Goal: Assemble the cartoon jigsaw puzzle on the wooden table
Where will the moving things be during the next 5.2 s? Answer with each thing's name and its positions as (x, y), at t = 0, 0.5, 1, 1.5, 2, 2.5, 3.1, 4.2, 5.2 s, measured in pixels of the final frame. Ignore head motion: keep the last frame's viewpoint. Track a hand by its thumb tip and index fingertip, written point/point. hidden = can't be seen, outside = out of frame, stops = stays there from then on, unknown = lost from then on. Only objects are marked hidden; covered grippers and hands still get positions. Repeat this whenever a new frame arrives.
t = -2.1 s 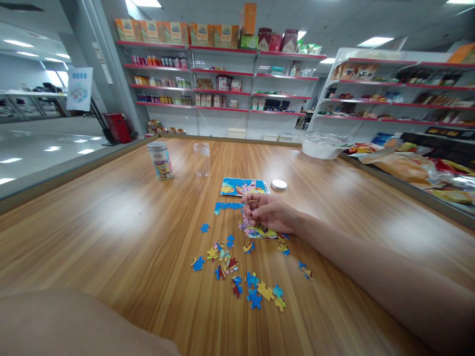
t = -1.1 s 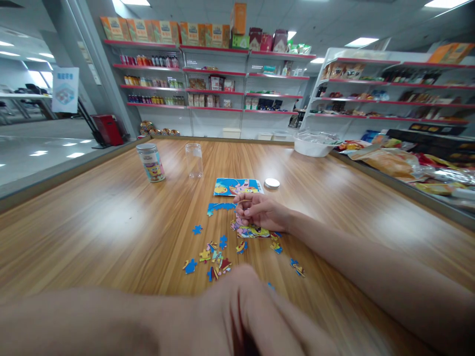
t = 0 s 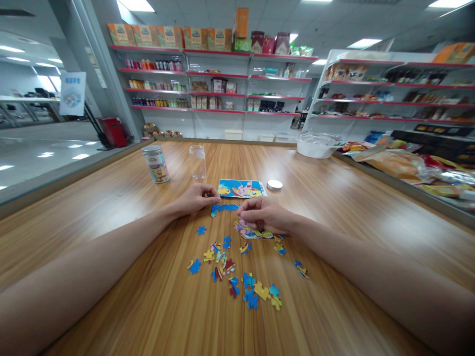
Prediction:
light green and blue puzzle piece: hidden hidden hidden hidden hidden hidden hidden (220, 258) (214, 226)
left hand: (224, 200)/(218, 203) (224, 202)/(220, 205) (225, 202)/(219, 206) (224, 203)/(221, 205) (223, 202)/(221, 203) (222, 208)/(224, 208) (222, 208)/(224, 208) (222, 201)/(222, 203) (213, 214)/(222, 208)
right hand: (241, 216)/(240, 217) (241, 216)/(240, 216) (242, 217)/(240, 216) (243, 219)/(240, 214) (243, 215)/(240, 212) (248, 208)/(247, 207) (244, 214)/(242, 213) (222, 264)/(231, 258) (234, 230)/(215, 230)

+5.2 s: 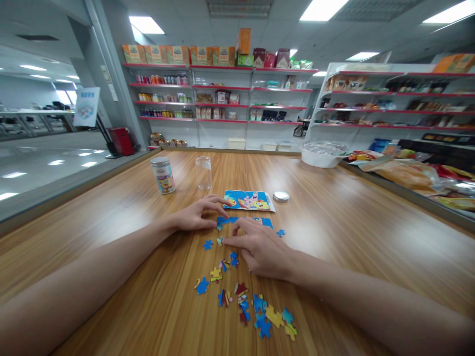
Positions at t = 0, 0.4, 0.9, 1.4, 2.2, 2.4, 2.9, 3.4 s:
light green and blue puzzle piece: (220, 240) (221, 233) stops
left hand: (220, 228)/(228, 221) (218, 234)/(232, 222) (219, 229)/(219, 228) (219, 231)/(221, 230) (221, 226)/(223, 224) (221, 226)/(222, 227) (222, 227)/(221, 229) (223, 234)/(230, 223)
right hand: (241, 246)/(222, 245) (240, 247)/(222, 241) (239, 247)/(225, 248) (242, 251)/(227, 250) (225, 234)/(223, 229) (222, 237)/(222, 232) (221, 235)/(221, 233) (249, 230)/(250, 227)

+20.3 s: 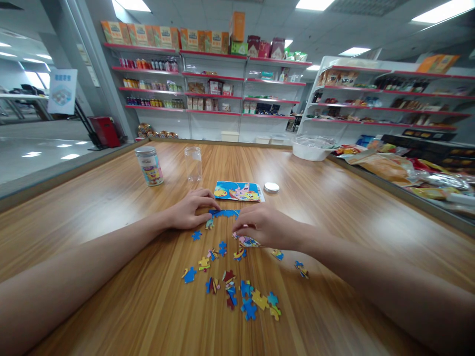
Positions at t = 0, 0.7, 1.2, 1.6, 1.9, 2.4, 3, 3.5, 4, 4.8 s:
solid blue puzzle piece: (249, 310) (249, 310) (249, 310) (247, 312) (247, 310) (226, 217) (221, 216) (217, 214) stops
right hand: (239, 232)/(234, 237) (252, 290)/(235, 291) (254, 297)/(242, 286) (253, 330)/(245, 313) (251, 325)/(246, 314) (232, 218)/(228, 215) (226, 220)/(225, 221) (223, 214)/(226, 220) (222, 217)/(221, 222) (229, 224)/(219, 227)

